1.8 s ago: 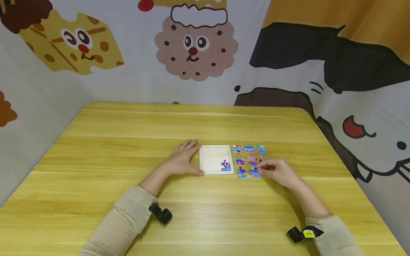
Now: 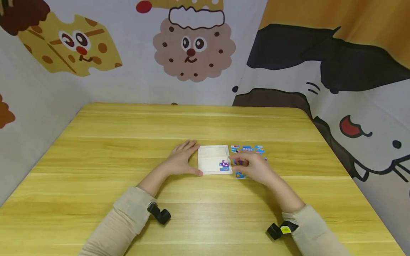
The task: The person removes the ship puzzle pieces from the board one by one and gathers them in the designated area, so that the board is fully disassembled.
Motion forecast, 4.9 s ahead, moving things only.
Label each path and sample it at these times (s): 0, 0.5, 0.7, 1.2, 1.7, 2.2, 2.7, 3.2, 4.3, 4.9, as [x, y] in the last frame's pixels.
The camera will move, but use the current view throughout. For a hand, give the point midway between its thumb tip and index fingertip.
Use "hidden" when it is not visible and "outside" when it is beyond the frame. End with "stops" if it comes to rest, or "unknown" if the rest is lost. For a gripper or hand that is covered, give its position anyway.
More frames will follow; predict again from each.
blue corner puzzle piece with purple and white pattern: [224, 166] [224, 166] [224, 166] [224, 166] [224, 166] [224, 166] [224, 165] [227, 166] [264, 170] [269, 174]
right hand: [232, 164] [225, 164] [224, 165] [224, 166] [225, 167] [225, 166] [225, 164] [227, 163] [266, 166] [270, 170]

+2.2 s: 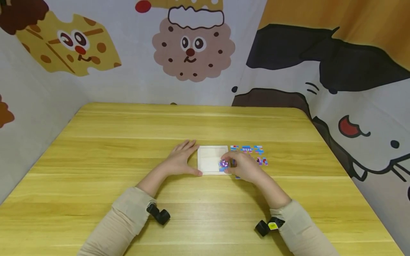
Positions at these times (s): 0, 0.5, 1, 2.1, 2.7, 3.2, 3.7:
blue corner puzzle piece with purple and white pattern: [224, 166] [223, 165] [226, 166] [263, 170] [268, 173] [268, 174] hidden
right hand: [224, 166] [224, 164] [227, 163] [265, 166] [269, 170] [269, 170] unknown

